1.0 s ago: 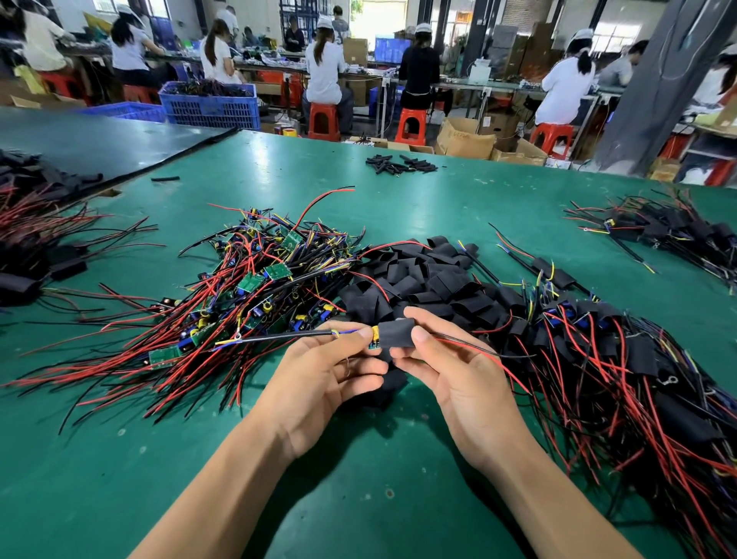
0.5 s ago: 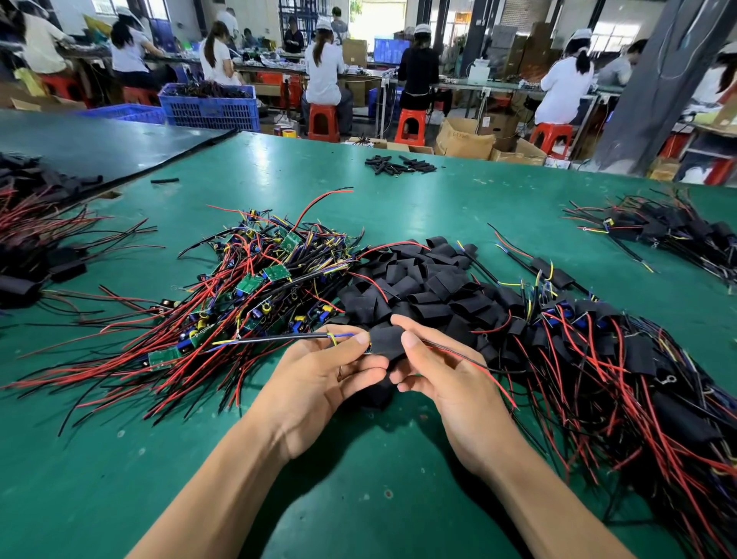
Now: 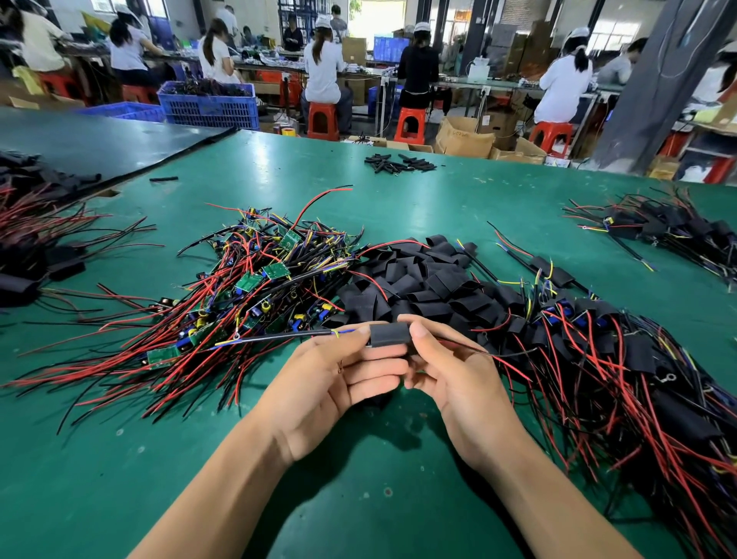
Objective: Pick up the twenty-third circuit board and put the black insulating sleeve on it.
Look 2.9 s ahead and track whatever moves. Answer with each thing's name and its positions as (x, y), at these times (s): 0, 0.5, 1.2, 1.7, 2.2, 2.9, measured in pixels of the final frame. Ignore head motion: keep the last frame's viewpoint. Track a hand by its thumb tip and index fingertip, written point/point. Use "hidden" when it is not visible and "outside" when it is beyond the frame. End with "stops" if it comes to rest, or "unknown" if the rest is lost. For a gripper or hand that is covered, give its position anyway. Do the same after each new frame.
circuit board with wires: (388, 334) (379, 337) (381, 343) (390, 357) (559, 285) (575, 303)
black insulating sleeve: (389, 334) (380, 337) (382, 343) (390, 357) (559, 285) (575, 303)
left hand: (370, 331)/(400, 332) (364, 342)/(390, 337) (371, 347)/(387, 338) (386, 359)/(383, 353) (359, 334)/(363, 342) (359, 375)/(378, 360)
right hand: (409, 334)/(395, 323) (403, 342)/(388, 329) (399, 342)/(387, 331) (396, 347)/(398, 383) (568, 292)/(529, 297) (606, 306)/(547, 319)

